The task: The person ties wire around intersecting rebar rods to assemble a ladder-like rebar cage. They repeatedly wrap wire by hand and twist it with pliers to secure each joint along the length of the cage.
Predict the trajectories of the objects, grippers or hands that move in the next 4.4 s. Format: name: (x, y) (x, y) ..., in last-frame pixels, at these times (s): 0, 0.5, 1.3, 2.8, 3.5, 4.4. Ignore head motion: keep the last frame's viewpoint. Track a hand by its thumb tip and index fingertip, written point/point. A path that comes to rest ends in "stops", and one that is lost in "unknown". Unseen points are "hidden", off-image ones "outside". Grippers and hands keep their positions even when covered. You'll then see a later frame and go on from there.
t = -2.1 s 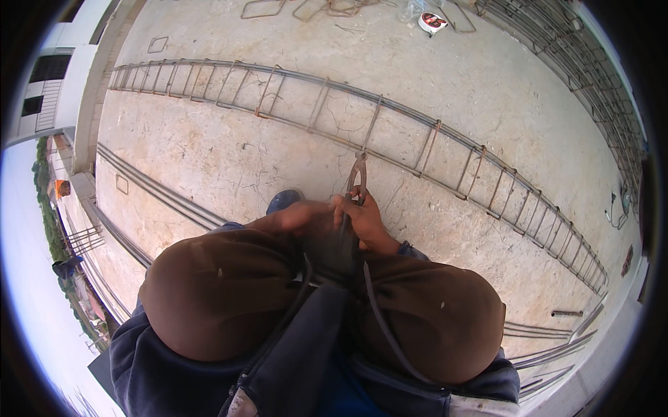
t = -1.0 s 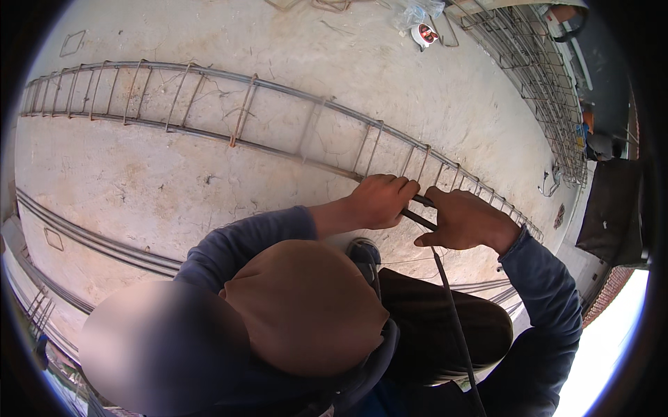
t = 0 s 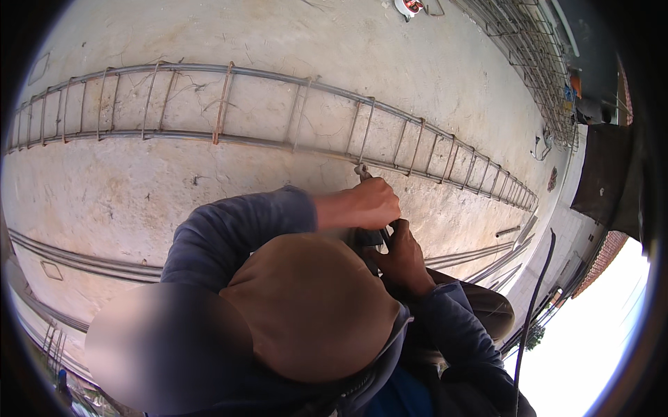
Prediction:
steel pincer pliers with black handles: (377, 203) (373, 203) (363, 197) (427, 202) stops
thin tie wire piece: hidden hidden (353, 189) (368, 99) (367, 113) (358, 91)
left hand: (376, 218)/(377, 214) (375, 220)/(371, 217) (360, 190)/(354, 188) (364, 105)/(368, 110) (366, 112)/(364, 122) (356, 86)/(359, 84)
right hand: (372, 242)/(392, 224) (366, 232)/(383, 230) (351, 214)/(354, 206) (384, 88)/(388, 90) (367, 116)/(362, 123) (353, 98)/(361, 94)

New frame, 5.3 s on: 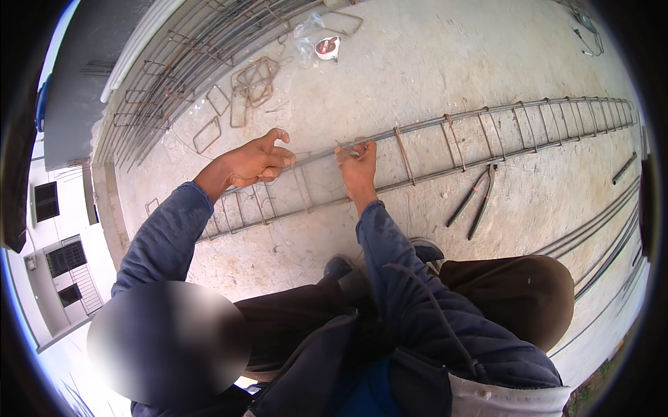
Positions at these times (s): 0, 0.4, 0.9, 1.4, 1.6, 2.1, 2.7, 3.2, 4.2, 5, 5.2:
steel pincer pliers with black handles: (477, 196) (477, 196) (477, 196) (477, 196) (477, 196) (477, 196) (477, 196) (484, 196) (338, 112) (358, 126) (362, 128)
thin tie wire piece: (311, 155) (309, 147) (335, 124) (338, 140) (342, 144) (345, 149) (342, 136) (334, 155) (400, 124) (395, 134) (402, 138)
left hand: (291, 161)/(290, 145) (284, 144)/(291, 137) (335, 108)/(333, 104) (332, 143)/(342, 138) (337, 145)/(344, 142) (329, 146)/(327, 148) (333, 141)/(331, 136) (330, 160)/(334, 161) (407, 108)/(416, 104) (422, 119)/(422, 117) (442, 134)/(440, 125)
right hand: (336, 149)/(354, 139) (335, 150)/(351, 140) (334, 153)/(351, 143) (340, 150)/(357, 141) (342, 147)/(360, 139) (345, 145)/(363, 137) (405, 174)/(418, 179) (477, 203)/(487, 204) (353, 109)/(351, 94) (376, 130)/(376, 104) (381, 141)/(383, 121)

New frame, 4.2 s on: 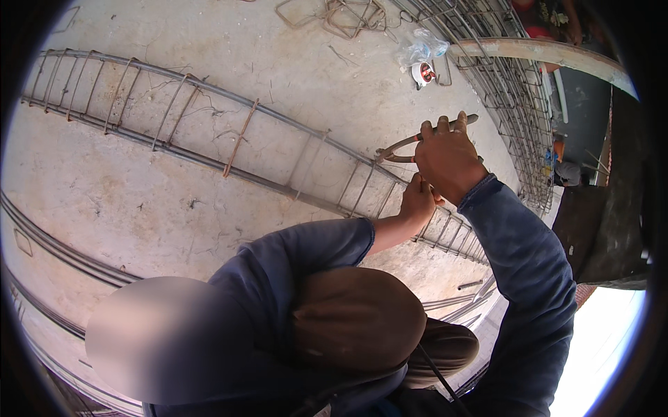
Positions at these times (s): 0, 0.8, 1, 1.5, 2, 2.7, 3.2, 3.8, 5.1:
steel pincer pliers with black handles: (417, 148) (419, 175) (420, 179) (420, 161) (419, 186) (424, 187) (412, 131) (417, 127) (404, 126)
thin tie wire piece: (409, 179) (412, 190) (415, 198) hidden hidden hidden hidden hidden hidden
left hand: (428, 178)/(436, 183) (452, 212)/(440, 200) (459, 234)/(448, 219) (437, 239)/(415, 220) (420, 201)/(416, 191) (423, 199)/(418, 193) (434, 147)/(419, 127) (433, 144)/(427, 137) (424, 153)/(404, 116)
right hand: (428, 160)/(431, 144) (431, 194)/(438, 172) (423, 202)/(429, 185) (430, 163)/(432, 153) (437, 202)/(440, 187) (448, 203)/(453, 191) (434, 109)/(428, 100) (448, 128)/(438, 114) (421, 104)/(416, 99)

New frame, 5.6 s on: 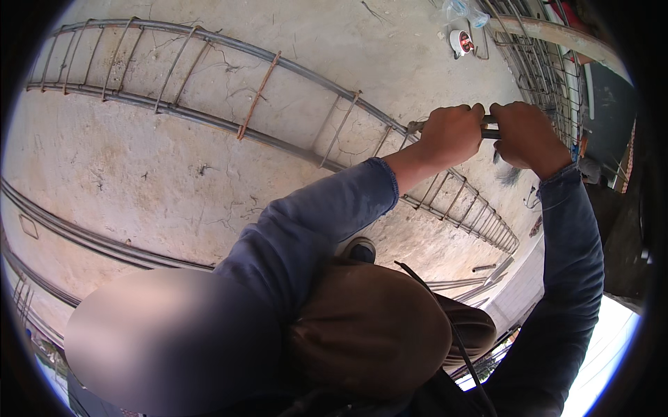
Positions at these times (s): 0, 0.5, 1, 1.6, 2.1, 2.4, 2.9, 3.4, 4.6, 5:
steel pincer pliers with black handles: (464, 126) (454, 118) (473, 177) (361, 212) (335, 213) (378, 211) (404, 219) stops
thin tie wire piece: hidden hidden hidden hidden (319, 242) (164, 173) (298, 151) (317, 154) (317, 169) (317, 158)
left hand: (478, 139)/(474, 125) (483, 146)/(468, 134) (483, 192)/(485, 168) (352, 193)/(353, 191) (296, 223)/(298, 221) (157, 191)/(152, 179) (287, 162)/(292, 158) (312, 158)/(321, 154) (310, 165)/(308, 153) (315, 164)/(308, 157)
right hand: (506, 131)/(501, 121) (489, 103)/(491, 97) (489, 189)/(495, 190) (353, 256)/(350, 224) (318, 237)/(314, 233) (363, 231)/(374, 234) (421, 220)/(417, 205) (326, 143)/(324, 137) (318, 182)/(311, 196) (323, 157)/(323, 149)

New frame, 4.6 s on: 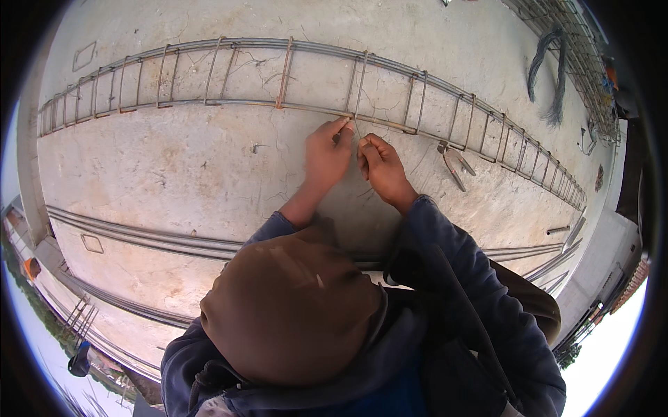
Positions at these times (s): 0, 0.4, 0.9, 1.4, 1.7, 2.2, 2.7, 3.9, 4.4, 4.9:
steel pincer pliers with black handles: (455, 164) (455, 164) (455, 164) (455, 164) (455, 164) (455, 164) (440, 164) (357, 168) (367, 166) (412, 125)
thin tie wire piece: (357, 129) (355, 121) (352, 119) (358, 112) (360, 115) (372, 131) (346, 122) (350, 141) hidden hidden
left hand: (349, 126)/(346, 119) (353, 124)/(347, 121) (352, 123)/(346, 124) (356, 122)/(349, 120) (357, 124)/(349, 122) (369, 125)/(374, 129) (343, 123)/(347, 129) (346, 176)/(351, 160) (362, 226)/(372, 224) (413, 130)/(409, 104)
right hand: (361, 141)/(358, 155) (360, 119)/(359, 113) (363, 127)/(365, 116) (368, 104)/(369, 100) (366, 114)/(370, 112) (361, 154)/(356, 151) (437, 180)/(441, 167) (354, 173)/(347, 180) (356, 189)/(377, 185) (432, 147)/(438, 127)

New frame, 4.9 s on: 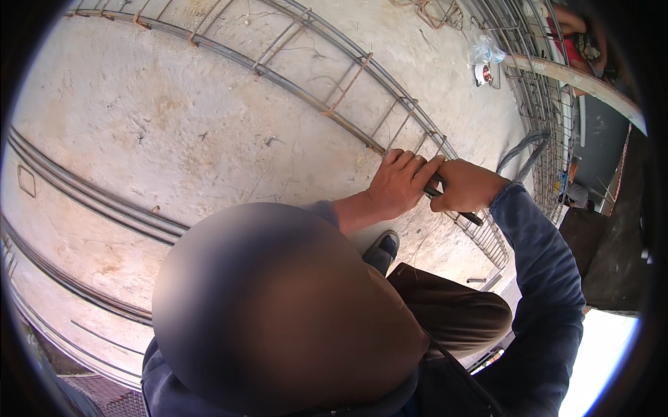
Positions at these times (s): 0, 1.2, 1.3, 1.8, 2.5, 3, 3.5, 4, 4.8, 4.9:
steel pincer pliers with black handles: (430, 183) (421, 194) (421, 192) (414, 207) (419, 169) (519, 141) (450, 107) (412, 170) (424, 182) (424, 182)
thin tie wire piece: hidden hidden hidden hidden (374, 181) (372, 167) (451, 129) (333, 111) (384, 99) (393, 100)
left hand: (423, 185)/(433, 165) (426, 206)/(430, 198) (428, 205)/(428, 198) (414, 230)/(430, 218) (359, 167)/(373, 174) (367, 166)/(373, 174) (445, 135)/(431, 157) (337, 127)/(315, 146) (382, 105)/(373, 99) (383, 104)/(375, 98)
right hand: (439, 207)/(444, 190) (432, 215)/(439, 215) (435, 210)/(441, 210) (407, 244)/(414, 246) (425, 184)/(414, 205) (513, 181)/(496, 174) (448, 144)/(433, 124) (424, 188)/(433, 175) (434, 106)/(426, 97) (416, 97)/(406, 90)

